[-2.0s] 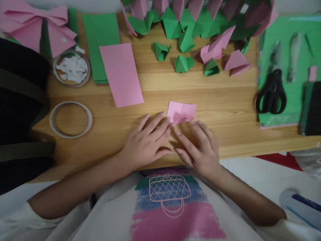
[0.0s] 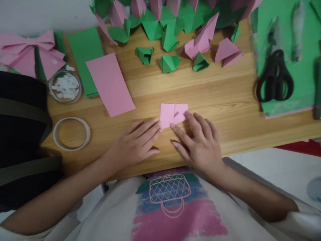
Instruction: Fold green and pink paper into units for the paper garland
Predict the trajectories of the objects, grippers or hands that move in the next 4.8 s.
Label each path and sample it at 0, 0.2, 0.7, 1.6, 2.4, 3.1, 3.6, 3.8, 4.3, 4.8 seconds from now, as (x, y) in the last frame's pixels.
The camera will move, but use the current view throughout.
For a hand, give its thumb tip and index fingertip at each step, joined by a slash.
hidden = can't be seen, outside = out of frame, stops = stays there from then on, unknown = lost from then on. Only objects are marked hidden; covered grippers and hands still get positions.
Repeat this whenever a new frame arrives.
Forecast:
creased pink origami paper: (173, 114) (173, 114) (173, 115) (167, 125) (174, 120) (173, 117) stops
left hand: (159, 149)/(161, 130) (158, 148)/(163, 130) (159, 147)/(161, 130) (169, 127)/(163, 124) (163, 122)/(170, 118) (158, 130)/(166, 122) (159, 131)/(165, 127) (159, 131)/(165, 127) (156, 132)/(165, 125) (159, 137)/(167, 125)
right hand: (173, 142)/(172, 125) (183, 137)/(182, 119) (185, 127)/(189, 113) (186, 109)/(178, 103) (184, 126)/(178, 123) (179, 124)/(178, 124) (180, 128)/(178, 126) (181, 126)/(178, 125) (180, 118)/(178, 120) (179, 116)/(179, 119)

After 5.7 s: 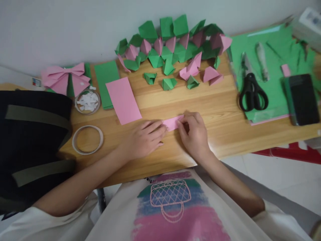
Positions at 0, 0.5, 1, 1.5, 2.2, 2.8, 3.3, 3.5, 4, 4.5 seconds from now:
left hand: (163, 142)/(167, 132) (164, 142)/(167, 130) (159, 146)/(167, 132) (159, 146)/(165, 132) (157, 145)/(163, 134) (157, 143)/(163, 135) (157, 142)/(161, 136) (157, 140)/(161, 137) (158, 139)/(161, 138) (163, 111)/(168, 111)
right hand: (181, 122)/(178, 122) (170, 150)/(170, 130) (170, 149)/(171, 129) (168, 149)/(167, 131) (168, 149)/(167, 131) (174, 145)/(174, 129) (178, 142)/(181, 125) (179, 139)/(181, 125) (172, 126)/(171, 116) (188, 121)/(184, 125)

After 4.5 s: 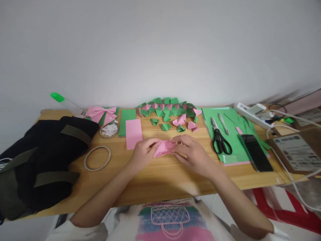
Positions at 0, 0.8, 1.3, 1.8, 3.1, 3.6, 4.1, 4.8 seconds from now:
creased pink origami paper: (165, 148) (162, 138) (163, 140) (175, 134) (177, 143) (180, 144) (183, 141) (185, 141)
left hand: (159, 143)/(163, 144) (158, 137)/(162, 125) (160, 120)/(160, 119) (172, 142)/(169, 135) (160, 149)/(175, 137) (163, 150)/(179, 140) (176, 160)/(182, 136) (182, 159)/(185, 136)
right hand: (174, 151)/(171, 154) (175, 147)/(170, 148) (173, 152)/(171, 154) (165, 149)/(162, 139) unknown

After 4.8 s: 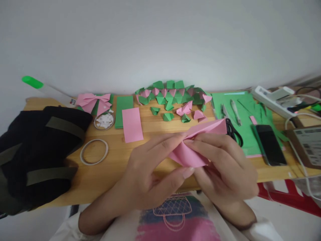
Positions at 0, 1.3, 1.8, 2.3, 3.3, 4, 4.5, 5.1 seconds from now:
creased pink origami paper: (195, 144) (187, 148) (187, 153) (187, 156) (172, 141) (176, 128) (181, 155) (185, 157)
left hand: (190, 168)/(197, 138) (168, 134)/(169, 141) (175, 137)/(175, 144) (180, 141)/(183, 147) (173, 132)/(172, 133) (184, 154)/(179, 132) (169, 151)/(179, 155) (167, 149)/(182, 132)
right hand: (192, 150)/(184, 144) (190, 143)/(192, 126) (191, 145)/(188, 139) (190, 147)/(187, 143) (182, 136)/(179, 143) (187, 131)/(192, 121) (192, 143)/(181, 143) (198, 159)/(187, 152)

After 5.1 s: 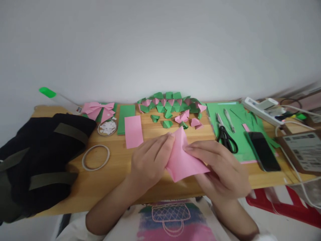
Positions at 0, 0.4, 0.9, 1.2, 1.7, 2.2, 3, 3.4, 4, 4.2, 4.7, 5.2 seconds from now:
creased pink origami paper: (183, 157) (180, 159) (179, 160) (177, 158) (175, 148) (174, 145) (177, 150) (178, 151) (176, 150) (172, 152) (171, 147) (167, 148)
left hand: (167, 151)/(180, 136) (174, 154)/(182, 137) (173, 152)/(181, 138) (175, 152)/(183, 136) (174, 155)/(184, 138) (171, 138)/(174, 145) (174, 141)/(173, 148) (176, 143)/(174, 153) (171, 140)/(173, 149) (166, 137)/(168, 137) (169, 149)/(174, 145) (162, 155)/(162, 145)
right hand: (194, 159)/(184, 151) (183, 160)/(178, 154) (182, 159)/(176, 154) (183, 158)/(173, 152) (182, 148)/(174, 143) (179, 150)/(172, 141) (183, 146)/(183, 152) (178, 147)/(180, 149) (177, 143)/(179, 148) (175, 148)/(178, 153) (177, 146)/(175, 144) (172, 151)/(168, 147)

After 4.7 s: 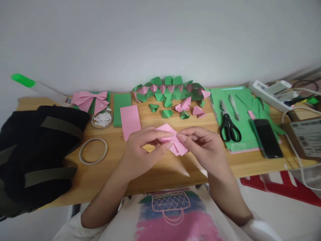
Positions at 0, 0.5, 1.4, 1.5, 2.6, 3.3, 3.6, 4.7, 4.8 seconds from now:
creased pink origami paper: (172, 139) (168, 140) (136, 166) stops
thin white tape roll: (93, 151) (93, 151) (126, 168) (127, 175) (143, 200) (142, 200) (146, 196) (150, 221) (147, 209)
left hand: (170, 142)/(176, 138) (162, 147)/(162, 136) (123, 180)/(120, 162) (128, 188)/(122, 171) (148, 197)/(152, 198) (147, 183)/(152, 174) (151, 183)/(156, 169) (158, 206)/(157, 172) (158, 204)/(161, 174)
right hand: (178, 139)/(177, 136) (173, 142)/(168, 138) (135, 172)/(125, 160) (140, 177)/(128, 175) (156, 189)/(154, 188) (160, 183)/(160, 193) (159, 179)/(160, 189) (178, 208)/(168, 215) (174, 203)/(169, 211)

